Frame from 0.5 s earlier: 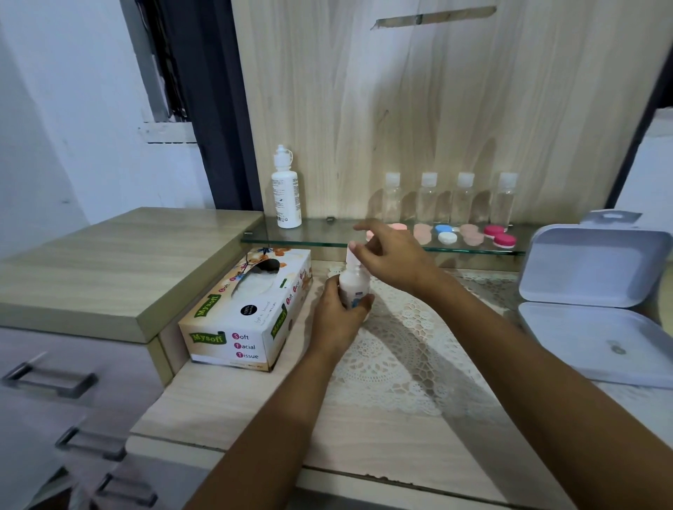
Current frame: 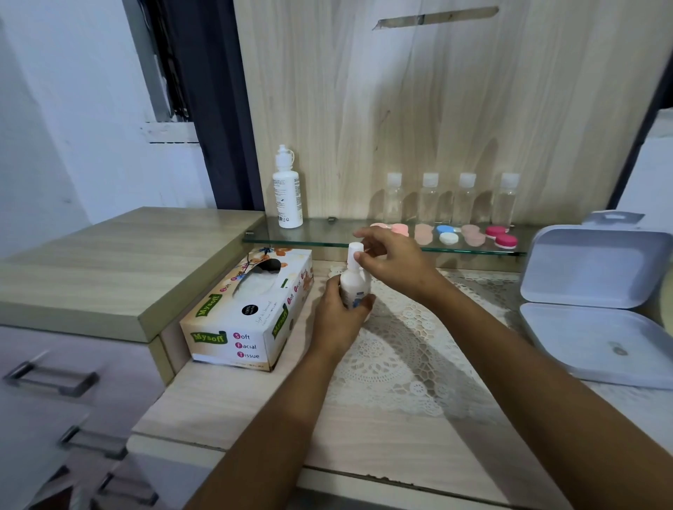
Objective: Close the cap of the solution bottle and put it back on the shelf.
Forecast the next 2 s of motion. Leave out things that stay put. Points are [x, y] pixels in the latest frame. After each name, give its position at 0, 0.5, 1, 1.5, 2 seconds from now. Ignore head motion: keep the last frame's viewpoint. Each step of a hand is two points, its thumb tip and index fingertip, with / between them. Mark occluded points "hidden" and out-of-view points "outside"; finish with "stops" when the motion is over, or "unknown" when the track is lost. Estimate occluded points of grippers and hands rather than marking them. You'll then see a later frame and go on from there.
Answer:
small white solution bottle: [355, 286] [353, 287] [354, 286] [340, 227] [332, 201]
left hand: [373, 292]/[354, 276] [372, 293]/[352, 276] [372, 293]/[351, 277] [358, 232]/[336, 220] [348, 205]/[327, 201]
right hand: [356, 250]/[351, 231] [384, 266]/[381, 251] [430, 329]/[433, 331] [431, 328]/[429, 327] [430, 323]/[426, 313]

